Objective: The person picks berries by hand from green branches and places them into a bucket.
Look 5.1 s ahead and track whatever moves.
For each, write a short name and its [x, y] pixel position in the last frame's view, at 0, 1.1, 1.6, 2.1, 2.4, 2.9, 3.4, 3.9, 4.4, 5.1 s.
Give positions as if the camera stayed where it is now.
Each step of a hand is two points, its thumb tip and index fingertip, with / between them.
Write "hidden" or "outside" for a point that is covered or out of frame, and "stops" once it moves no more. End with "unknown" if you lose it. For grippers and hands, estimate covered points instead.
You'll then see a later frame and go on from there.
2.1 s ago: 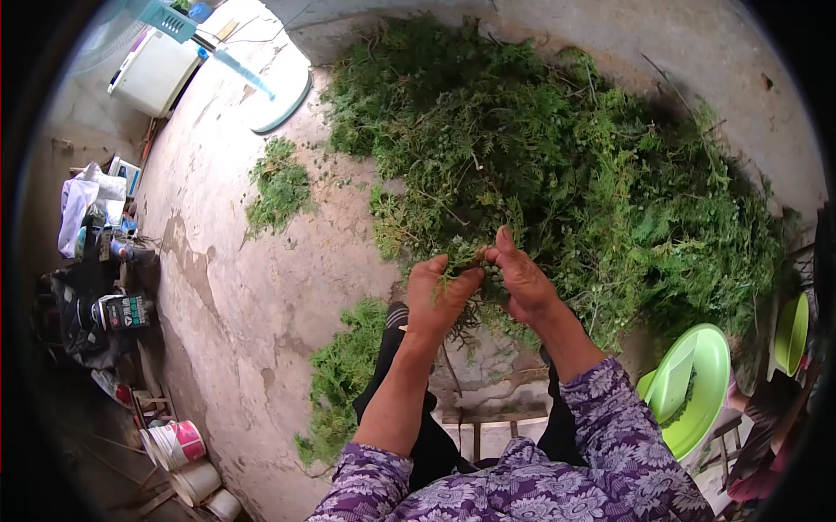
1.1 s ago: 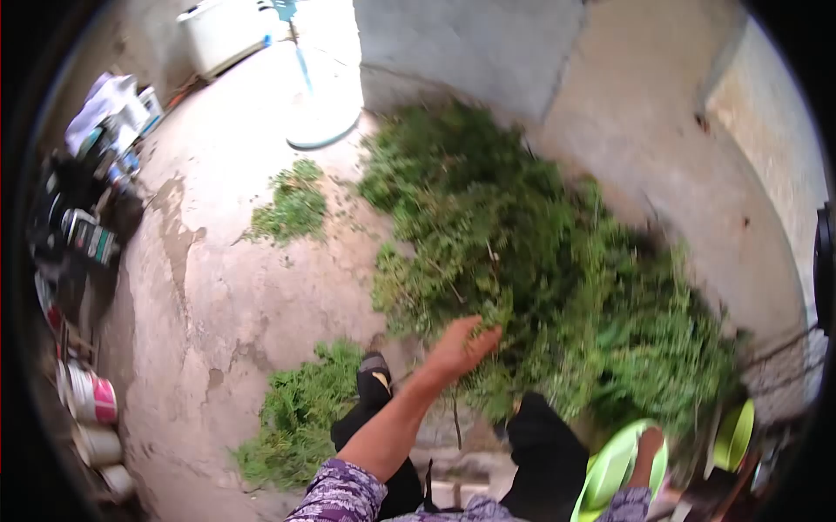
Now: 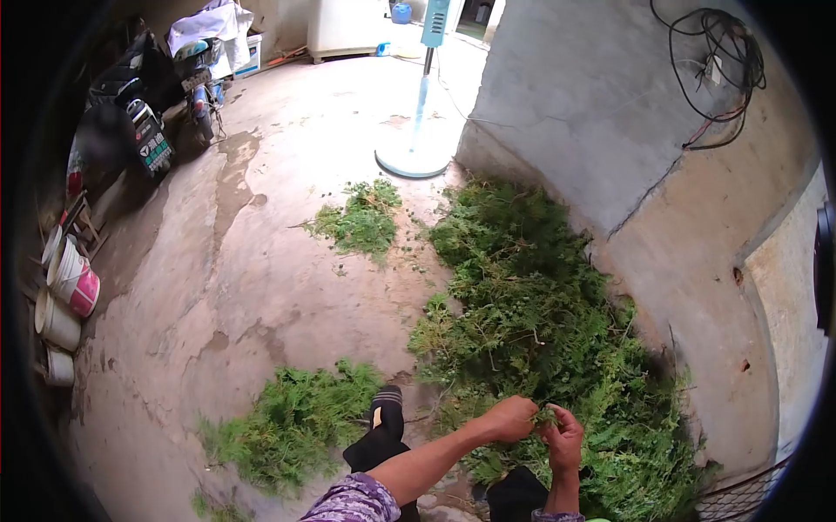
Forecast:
leafy green cypress sprig: [529, 431] [516, 410] [544, 422] [547, 428] [549, 426] [546, 423] [545, 422] [539, 426] [544, 437] [522, 388]
left hand: [530, 425]/[528, 421] [532, 396]/[532, 397] [556, 415]/[558, 414] [553, 415]/[553, 417] [558, 408]/[558, 410] [555, 407]/[553, 410] [554, 405]/[551, 404] [546, 412]/[542, 409] [550, 427]/[545, 430] [516, 351]/[516, 359]
right hand: [544, 422]/[548, 410] [544, 395]/[543, 388] [566, 404]/[561, 395] [597, 415]/[594, 413] [569, 415]/[564, 411] [561, 416]/[559, 412] [559, 407]/[560, 405] [556, 408]/[560, 393] [571, 413]/[566, 410] [577, 402]/[573, 398]

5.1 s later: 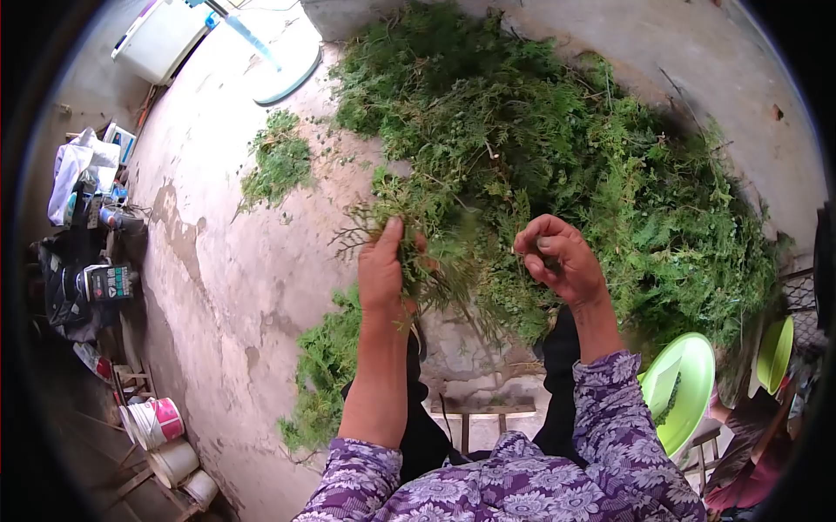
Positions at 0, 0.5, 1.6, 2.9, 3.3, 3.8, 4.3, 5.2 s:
leafy green cypress sprig: [438, 258] [420, 259] hidden hidden hidden hidden hidden hidden
forked cypress branch with long brown stem: hidden hidden hidden [432, 219] [415, 240] [389, 241] [410, 241] [481, 238]
left hand: [394, 218]/[406, 224] [403, 226]/[414, 227] [353, 234]/[347, 219] [310, 236]/[316, 225] [331, 236]/[339, 225] [381, 233]/[386, 230] [383, 223]/[389, 235] [465, 220]/[457, 226]
right hand: [544, 236]/[534, 234] [441, 304]/[437, 298] [687, 368]/[693, 374] [443, 239]/[434, 241] [417, 294]/[410, 294] [398, 325]/[406, 315] [480, 254]/[470, 253] [511, 253]/[490, 234]

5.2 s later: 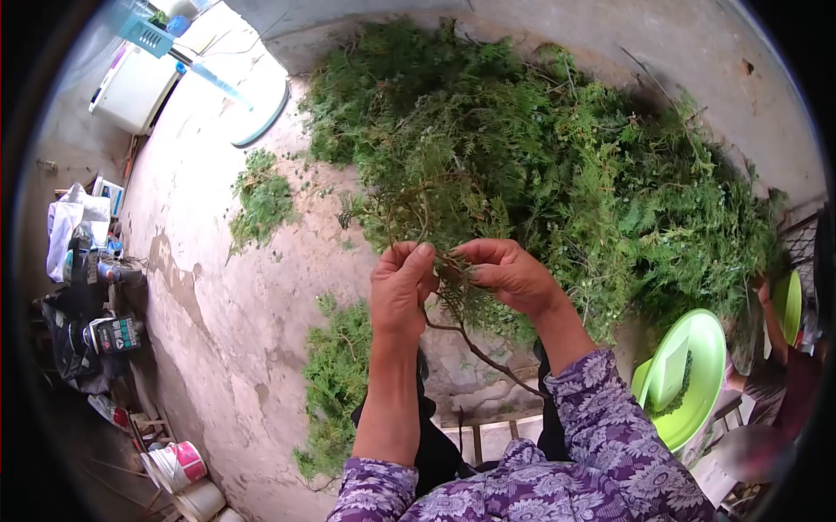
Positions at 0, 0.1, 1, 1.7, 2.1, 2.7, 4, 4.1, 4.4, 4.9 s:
forked cypress branch with long brown stem: [441, 261] [445, 259] [435, 261] [431, 266] [423, 265] [401, 271] [407, 277] [406, 279] [413, 277] [415, 276]
left hand: [424, 245]/[417, 252] [425, 243]/[421, 249] [411, 240]/[408, 242] [405, 241]/[404, 248] [405, 241]/[402, 248] [380, 242]/[378, 251] stops
right hand: [472, 272]/[451, 254] [471, 272]/[452, 255] [462, 295]/[449, 277] [450, 293]/[444, 276] [448, 304]/[446, 290] [453, 290]/[444, 282] [445, 337]/[444, 341] [452, 329]/[447, 331] [461, 289]/[447, 278] [443, 304]/[427, 282]

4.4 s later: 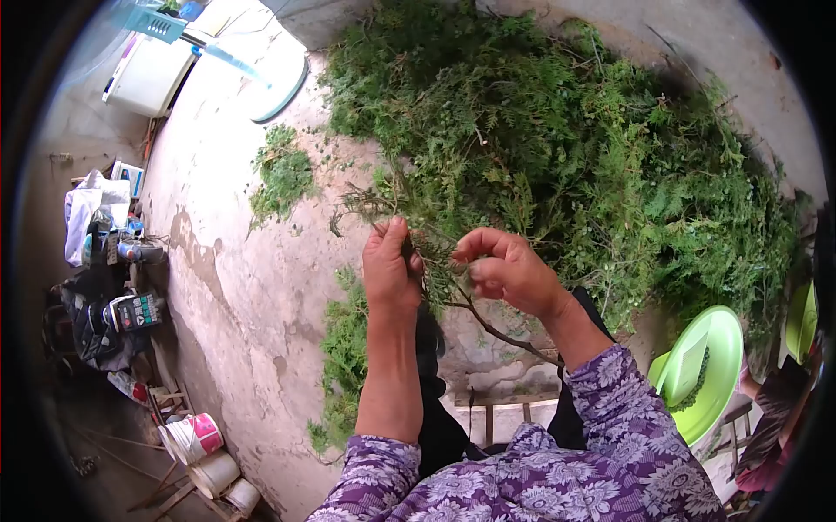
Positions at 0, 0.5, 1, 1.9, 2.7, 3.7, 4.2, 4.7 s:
forked cypress branch with long brown stem: [426, 254] [427, 253] [432, 253] [394, 255] [393, 254] [455, 216] [440, 237] [447, 239]
handful of small green berries: hidden hidden hidden [461, 297] hidden hidden hidden [505, 235]
left hand: [399, 215]/[398, 224] [396, 216]/[397, 226] [403, 216]/[403, 224] [373, 211]/[376, 231] [360, 219]/[374, 234] [476, 233]/[458, 213] [422, 219]/[430, 235] [435, 221]/[440, 240]
right hand: [475, 269]/[461, 256] [455, 284]/[439, 260] [452, 283]/[443, 273] [439, 320]/[436, 300] [486, 250]/[476, 258] [466, 262]/[473, 267] [480, 247]/[481, 247] [474, 239]/[485, 239]

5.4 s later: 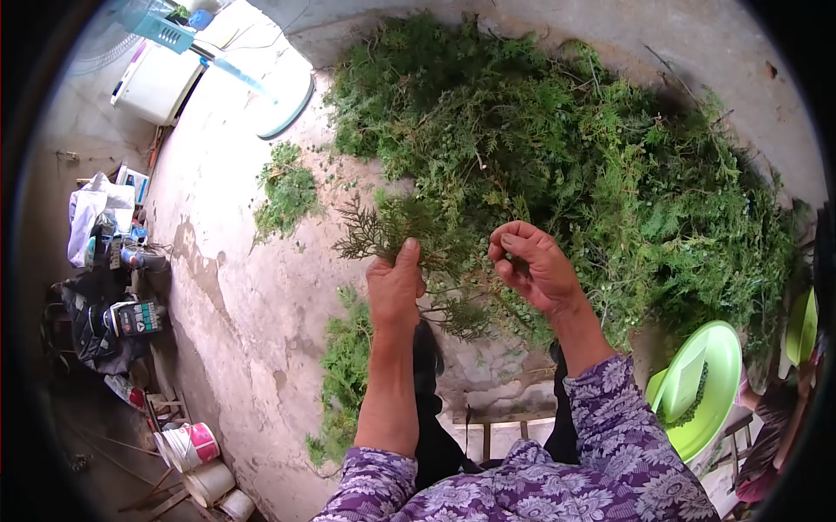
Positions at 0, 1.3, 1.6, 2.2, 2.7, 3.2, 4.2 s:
forked cypress branch with long brown stem: [428, 261] [402, 262] [361, 262] [411, 263] [432, 270] [436, 267] [397, 253]
handful of small green berries: [517, 264] hidden [450, 326] hidden hidden hidden [151, 203]
left hand: [411, 239]/[414, 256] [405, 264]/[393, 272] [359, 263]/[353, 272] [402, 267]/[398, 270] [429, 282]/[426, 269] [431, 279]/[431, 267] [410, 265]/[406, 265]
right hand: [508, 234]/[500, 236] [440, 305]/[444, 307] [440, 316]/[438, 317] [444, 283]/[433, 284] [461, 285]/[450, 281] [464, 290]/[453, 281] [127, 175]/[136, 196]

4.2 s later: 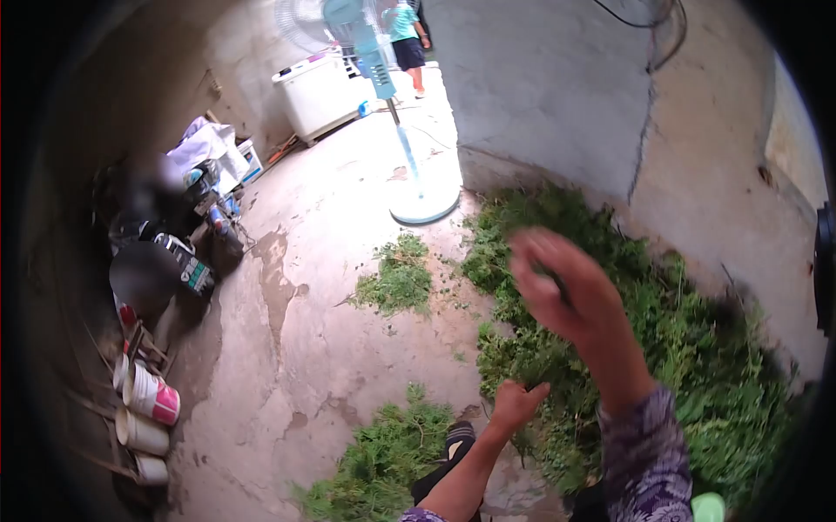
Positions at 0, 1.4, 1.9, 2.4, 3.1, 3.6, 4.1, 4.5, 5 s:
forked cypress branch with long brown stem: [536, 376] [527, 422] [529, 419] [540, 400] [542, 378] [556, 377] [549, 370] [554, 373] [573, 386]
handful of small green berries: [551, 278] [252, 274] [247, 267] [310, 266] [598, 413] [606, 408] [619, 402] [617, 401] hidden
left hand: [544, 386]/[535, 386] [540, 386]/[541, 373] [541, 385]/[536, 374] [550, 385]/[536, 379] [553, 386]/[540, 383] [566, 381]/[553, 383] [554, 368]/[538, 366] [552, 364]/[553, 377] [571, 382]/[575, 379]
right hand: [541, 247]/[522, 257] [222, 278]/[231, 265] [220, 286]/[230, 276] [284, 280]/[295, 281] [601, 392]/[590, 390] [610, 390]/[604, 393] [621, 384]/[617, 386] [621, 381]/[615, 383] [606, 378]/[592, 379]

